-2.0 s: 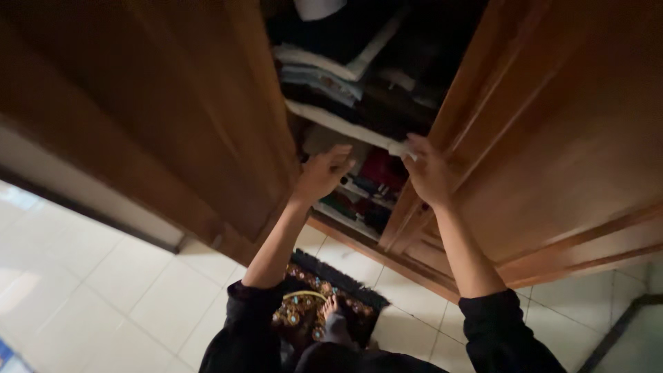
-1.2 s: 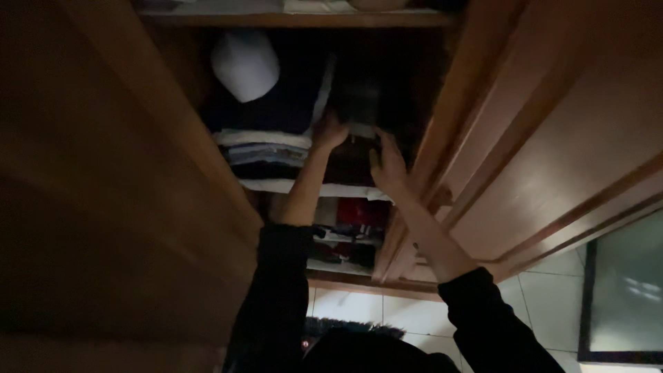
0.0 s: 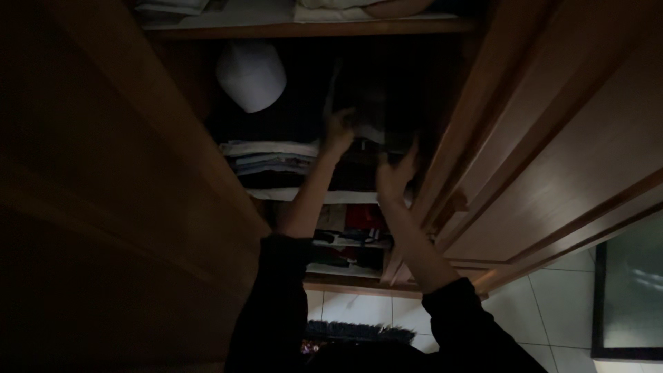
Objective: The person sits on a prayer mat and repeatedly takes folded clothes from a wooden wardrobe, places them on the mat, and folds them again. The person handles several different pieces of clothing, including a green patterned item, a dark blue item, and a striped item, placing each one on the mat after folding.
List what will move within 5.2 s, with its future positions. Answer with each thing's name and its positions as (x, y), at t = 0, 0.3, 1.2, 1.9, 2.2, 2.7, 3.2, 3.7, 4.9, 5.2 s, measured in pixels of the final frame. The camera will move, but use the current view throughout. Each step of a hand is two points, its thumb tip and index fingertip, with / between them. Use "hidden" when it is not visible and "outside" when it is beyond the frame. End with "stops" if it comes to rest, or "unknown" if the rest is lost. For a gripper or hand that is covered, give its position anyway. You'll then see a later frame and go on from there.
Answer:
folded grey and black checked cloth: (375, 110) (377, 112) (383, 123) (377, 175) (387, 210) (363, 314) outside outside outside outside
left hand: (362, 122)/(358, 107) (378, 152)/(365, 125) (370, 149)/(371, 149) (358, 186)/(335, 167) (368, 235)/(347, 230) (381, 356)/(348, 340) outside outside outside outside
right hand: (383, 151)/(414, 133) (388, 144)/(408, 131) (415, 127)/(388, 127) (401, 190)/(399, 178) (424, 238)/(411, 221) (416, 324)/(398, 313) outside outside outside outside

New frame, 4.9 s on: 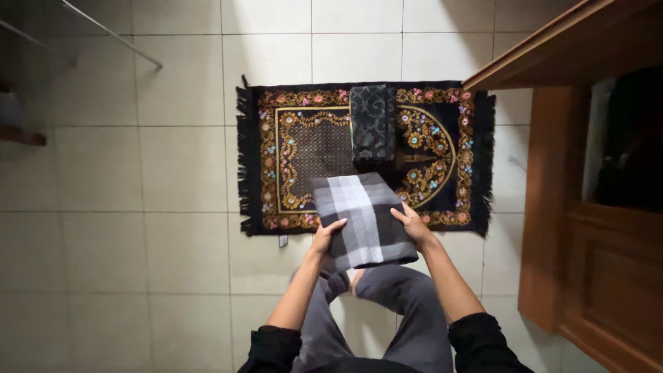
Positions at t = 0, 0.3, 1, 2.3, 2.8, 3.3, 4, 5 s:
folded grey and black checked cloth: (363, 221) (370, 189) (369, 152) (370, 136) (383, 112) stops
left hand: (343, 220)/(346, 214) (353, 192)/(351, 190) (355, 163)/(355, 157) (345, 155)/(337, 147) (346, 178)/(342, 172) (351, 201)/(350, 194) (431, 249)/(436, 234) outside
right hand: (392, 211)/(388, 201) (394, 185)/(392, 174) (387, 148)/(394, 139) (388, 149)/(398, 134) (389, 172)/(392, 159) (401, 194)/(401, 185) (495, 247)/(497, 235) outside

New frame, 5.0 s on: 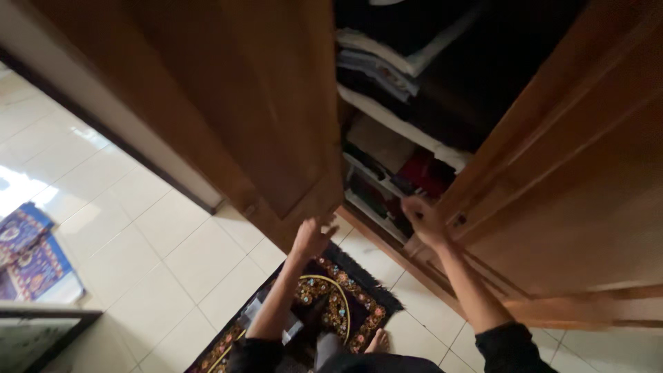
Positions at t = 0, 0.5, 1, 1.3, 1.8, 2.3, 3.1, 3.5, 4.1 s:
folded brown and maroon striped cloth: hidden hidden (476, 66) (479, 65) (478, 69) (481, 69) (458, 82) (422, 129) (358, 232)
left hand: (336, 228)/(332, 218) (406, 118)/(409, 102) (445, 82)/(434, 83) (461, 66)/(453, 52) (455, 67)/(446, 63) (465, 64)/(463, 54) (434, 61)/(446, 40) (386, 109)/(399, 106) (336, 237)/(337, 215)
right hand: (404, 207)/(402, 201) (441, 124)/(451, 107) (452, 104)/(465, 87) (454, 104)/(468, 89) (450, 107)/(463, 91) (451, 104)/(463, 89) (484, 99)/(468, 94) (452, 127)/(445, 128) (382, 227)/(368, 230)

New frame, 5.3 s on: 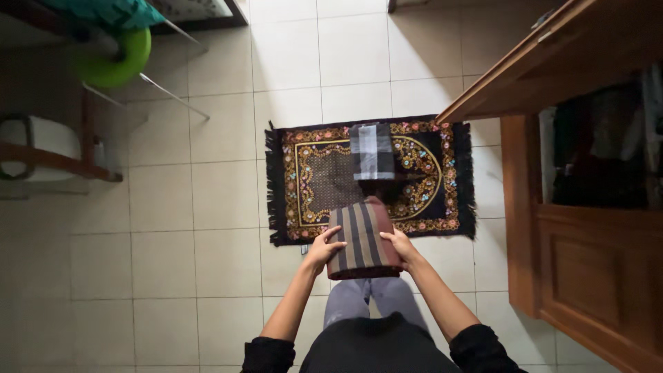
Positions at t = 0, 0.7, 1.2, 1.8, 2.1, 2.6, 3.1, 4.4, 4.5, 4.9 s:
folded brown and maroon striped cloth: (363, 239) (363, 204) (361, 183) (362, 169) (360, 153) (360, 164) (367, 151) stops
left hand: (345, 246)/(341, 228) (347, 217)/(345, 200) (348, 196)/(346, 179) (349, 176)/(347, 161) (348, 173)/(346, 154) (350, 187)/(348, 171) (349, 180)/(345, 168) (343, 206)/(342, 198) (345, 213)/(343, 205) (367, 239)/(368, 230)
right hand: (381, 233)/(376, 226) (377, 202)/(376, 193) (375, 181)/(374, 173) (374, 164)/(373, 156) (372, 160)/(373, 151) (371, 171)/(379, 160) (378, 170)/(385, 159) (385, 200)/(387, 193) (389, 208)/(389, 201) (414, 234)/(416, 227)

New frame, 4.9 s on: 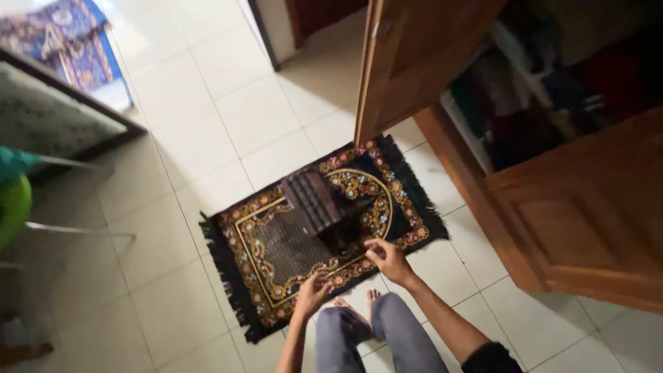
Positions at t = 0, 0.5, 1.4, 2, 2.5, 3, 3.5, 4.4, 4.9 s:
left hand: (332, 281)/(330, 272) (352, 244)/(349, 232) (595, 35)/(597, 16) outside outside outside outside outside outside
right hand: (368, 252)/(367, 244) (416, 234)/(415, 224) outside outside outside outside outside outside outside

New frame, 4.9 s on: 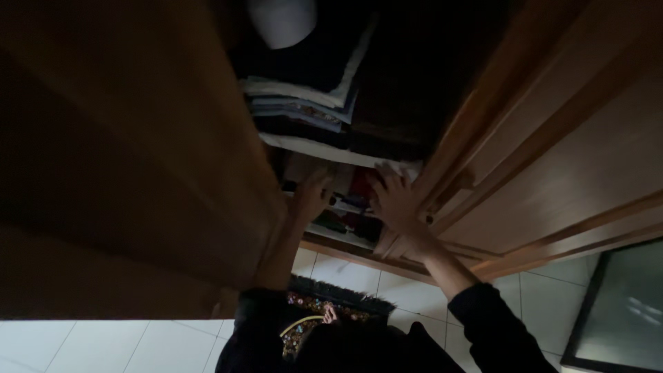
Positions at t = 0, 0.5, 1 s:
left hand: (331, 187)/(330, 175) (337, 259)/(330, 256) (333, 274)/(326, 266)
right hand: (374, 194)/(371, 176) (384, 251)/(379, 244) (378, 249)/(376, 239)

